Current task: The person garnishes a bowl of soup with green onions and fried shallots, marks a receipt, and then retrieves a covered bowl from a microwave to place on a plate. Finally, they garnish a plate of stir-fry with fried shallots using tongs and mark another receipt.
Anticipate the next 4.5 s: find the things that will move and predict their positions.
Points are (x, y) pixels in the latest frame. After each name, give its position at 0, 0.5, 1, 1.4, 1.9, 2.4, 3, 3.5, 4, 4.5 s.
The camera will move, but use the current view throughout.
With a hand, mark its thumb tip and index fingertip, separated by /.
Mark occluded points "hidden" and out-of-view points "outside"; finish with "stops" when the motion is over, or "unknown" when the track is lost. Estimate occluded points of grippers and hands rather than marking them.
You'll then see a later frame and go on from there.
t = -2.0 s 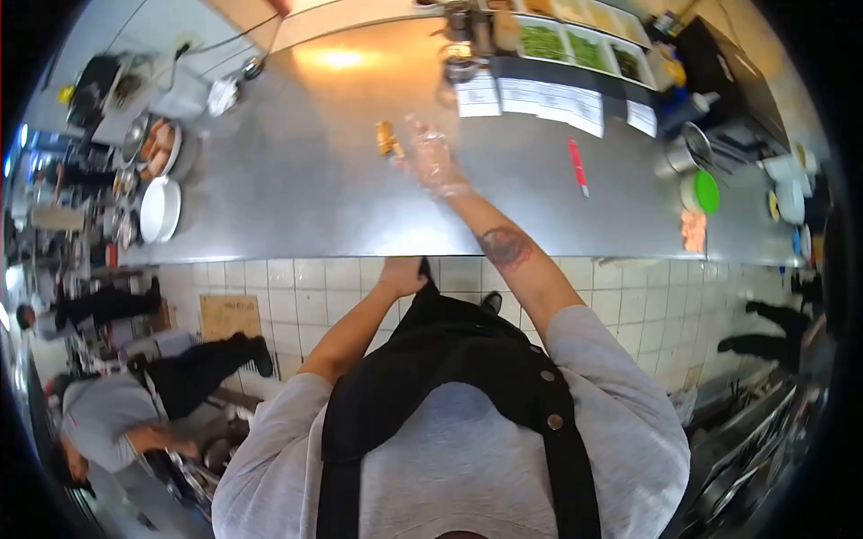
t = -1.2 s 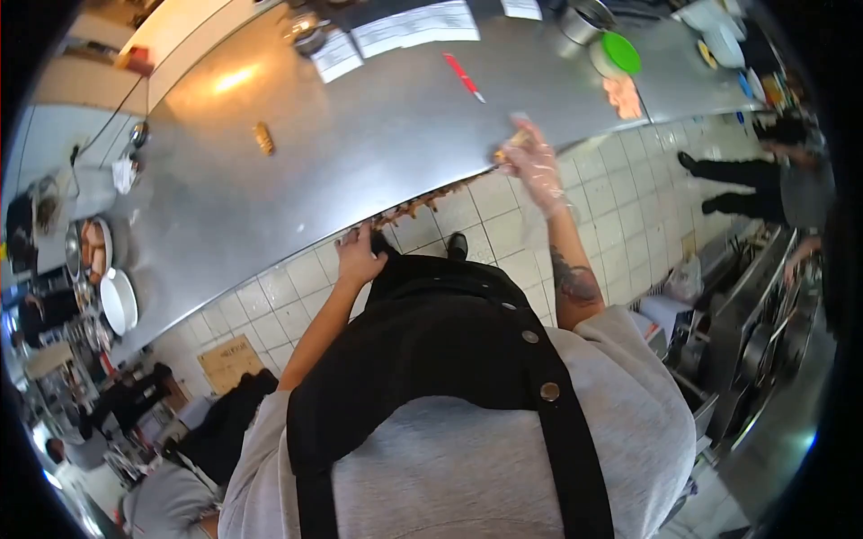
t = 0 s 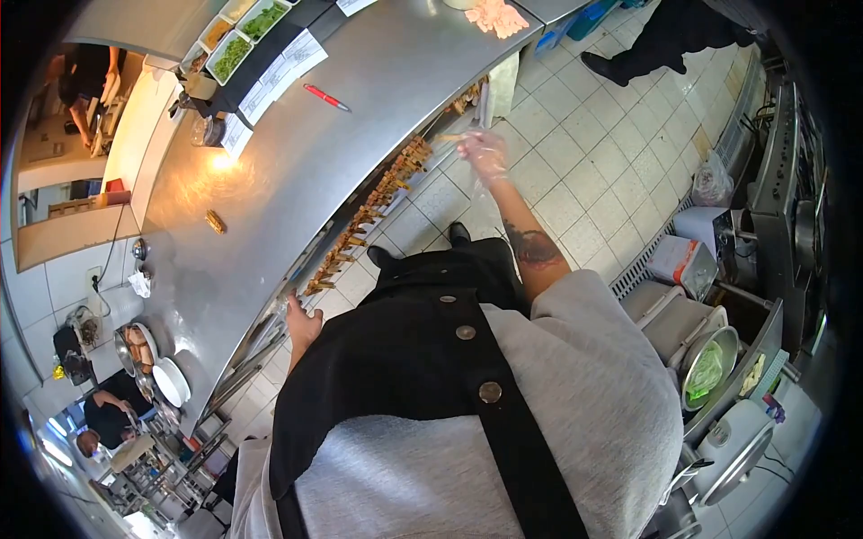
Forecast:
wooden clothespin: (453, 137) (461, 120) (469, 159) hidden hidden hidden hidden hidden hidden hidden
wooden clothespin: (218, 220) (218, 220) (218, 220) (218, 220) (227, 203) (294, 137) (397, 213) (361, 263) (341, 265) hidden
left hand: (317, 311)/(292, 291) (318, 311)/(294, 291) (318, 298)/(293, 281) (320, 291)/(295, 271) (330, 260)/(324, 249) (344, 259)/(344, 239) (338, 261)/(344, 237) (325, 274)/(332, 255) (316, 285)/(320, 268) (326, 275)/(327, 251)
right hand: (468, 132)/(464, 131) (471, 125)/(468, 128) (463, 134)/(468, 131) (205, 221)/(197, 224) (211, 202)/(217, 197) (294, 155)/(302, 152) (397, 225)/(401, 227) (356, 273)/(365, 275) (334, 279)/(340, 282) (229, 223)/(236, 221)

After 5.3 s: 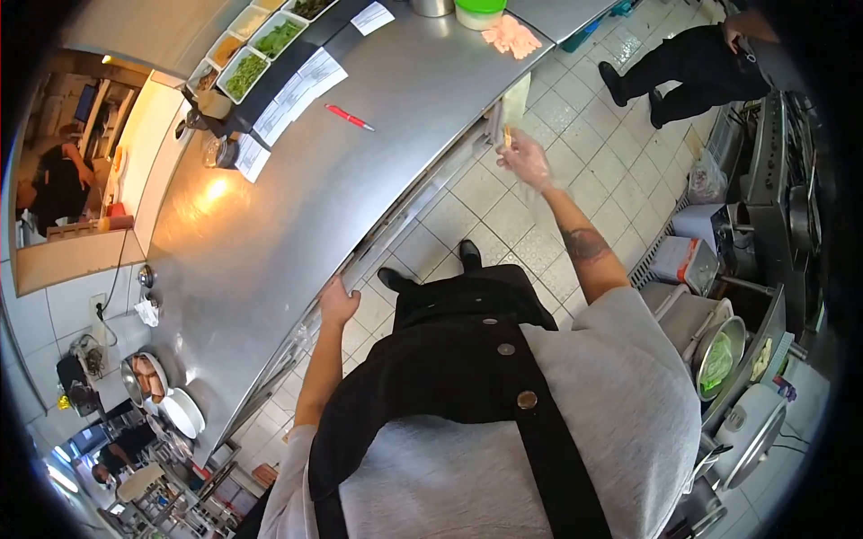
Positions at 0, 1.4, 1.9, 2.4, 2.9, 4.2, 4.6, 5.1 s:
wooden clothespin: (508, 139) (473, 162) hidden hidden hidden hidden hidden hidden
red pen: (349, 117) (349, 117) (349, 117) (349, 117) (349, 117) (332, 109) (377, 73) (394, 49)
white paper receipt: (325, 71) (325, 71) (325, 71) (325, 71) (356, 56) (334, 49) stops
white paper receipt: (272, 123) (272, 123) (272, 123) (272, 123) (272, 123) (272, 123) (285, 105) (284, 104)
left hand: (355, 288)/(342, 271) (374, 303)/(353, 283) (370, 296)/(342, 275) (329, 263)/(328, 249) (292, 200)/(290, 187) (297, 96)/(275, 94) (299, 106)/(283, 99) (299, 105)/(282, 97)
right hand: (502, 142)/(504, 130) (484, 168)/(481, 173) (474, 173)/(479, 164) (336, 53)/(348, 49) (356, 49)/(371, 44) (342, 111)/(326, 102) (393, 75)/(372, 68) (415, 57)/(396, 45)

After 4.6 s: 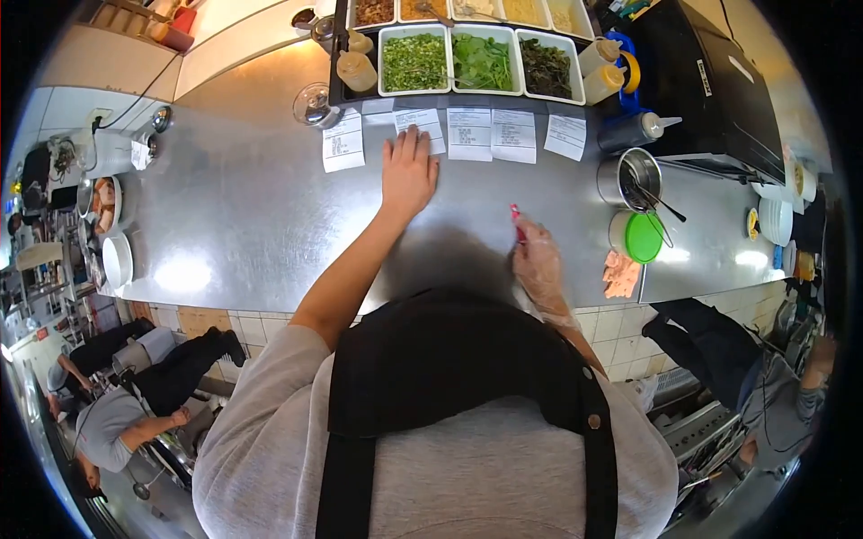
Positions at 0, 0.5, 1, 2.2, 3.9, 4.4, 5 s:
red pen: (518, 225) (551, 223) (579, 207) (572, 204) (573, 194) stops
white paper receipt: (343, 141) (343, 141) (342, 139) (374, 131) (377, 141) stops
left hand: (433, 160)/(425, 135) (433, 158)/(427, 131) (376, 169)/(355, 142) (398, 158)/(379, 127) unknown
right hand: (525, 243)/(520, 219) (554, 240)/(557, 216) (581, 224)/(585, 201) (570, 219)/(577, 203) unknown

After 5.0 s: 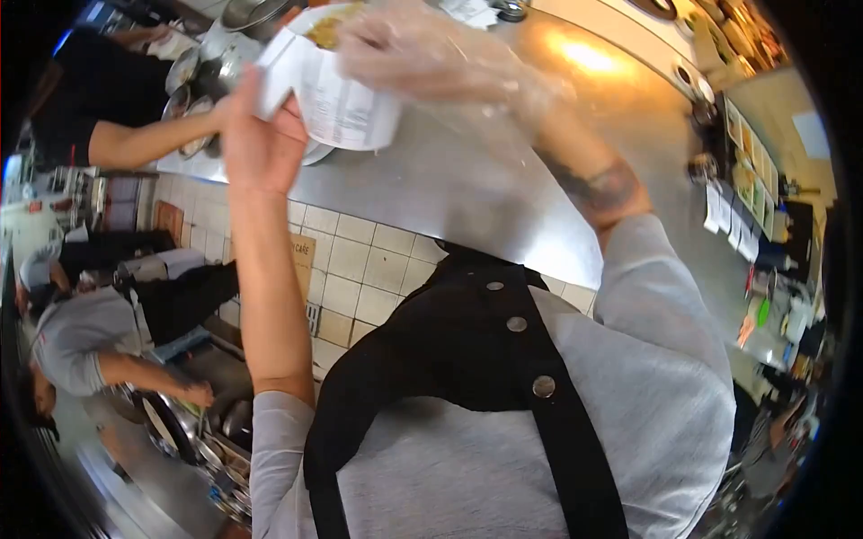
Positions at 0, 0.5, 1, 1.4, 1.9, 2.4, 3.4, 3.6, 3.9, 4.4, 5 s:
white square plate of stir-fry: (328, 27) (328, 27) (328, 27) (328, 27) (328, 27) (328, 27) (328, 27) (328, 27) (463, 93) (589, 188) (736, 306)
white paper receipt: (348, 108) (609, 181) (651, 223) (654, 223) (679, 222) (695, 204) (693, 192) stops
white paper receipt copy: (278, 71) (186, 62) (211, 35) (204, 36) (191, 29) hidden hidden hidden hidden hidden hidden
left hand: (226, 65)/(277, 45) (291, 24)/(266, 30) (275, 10)/(260, 18) (225, 12)/(219, 23) (200, 12)/(202, 23) (691, 195)/(705, 158) (696, 183)/(685, 133) (551, 159)/(545, 156) (423, 148)/(412, 117) (512, 222)/(498, 197) (699, 316)/(698, 293)
right hand: (339, 74)/(361, 68) (632, 173)/(624, 171) (664, 228)/(663, 224) (667, 229)/(667, 225) (690, 222)/(688, 224) (703, 209)/(702, 213) (705, 215)/(710, 213) (683, 269)/(686, 265) (655, 285)/(657, 272) (703, 303)/(709, 293) (770, 287)/(772, 288)

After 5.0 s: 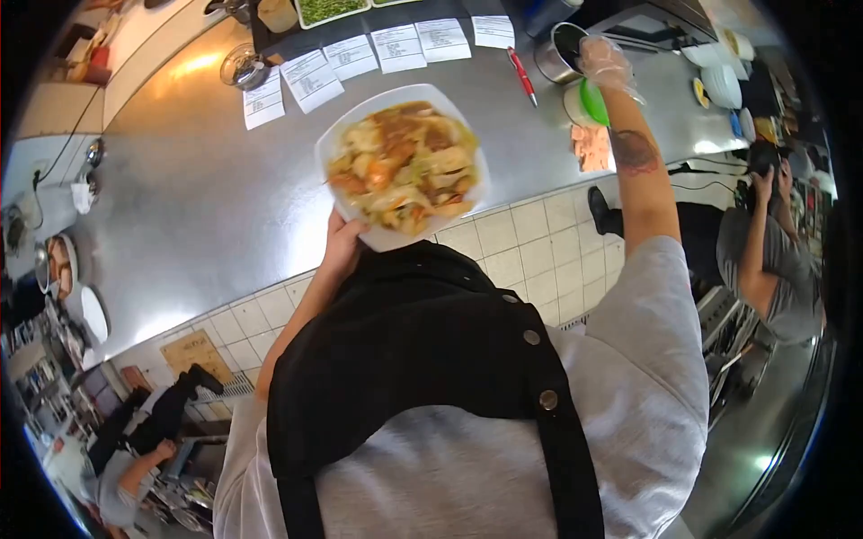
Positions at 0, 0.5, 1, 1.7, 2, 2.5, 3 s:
white square plate of stir-fry: (403, 166) (442, 126) stops
metal tongs: (577, 57) (587, 56) (447, 153) (432, 145) (471, 142) (469, 140) (481, 175)
left hand: (366, 227)/(362, 192) (342, 175)/(336, 151) (280, 196)/(266, 178) unknown
right hand: (584, 53)/(591, 52) (607, 57)/(608, 50) (457, 172)/(462, 151) (462, 165)/(465, 154) (491, 170)/(487, 170) (490, 159)/(492, 161) (503, 192)/(511, 184)

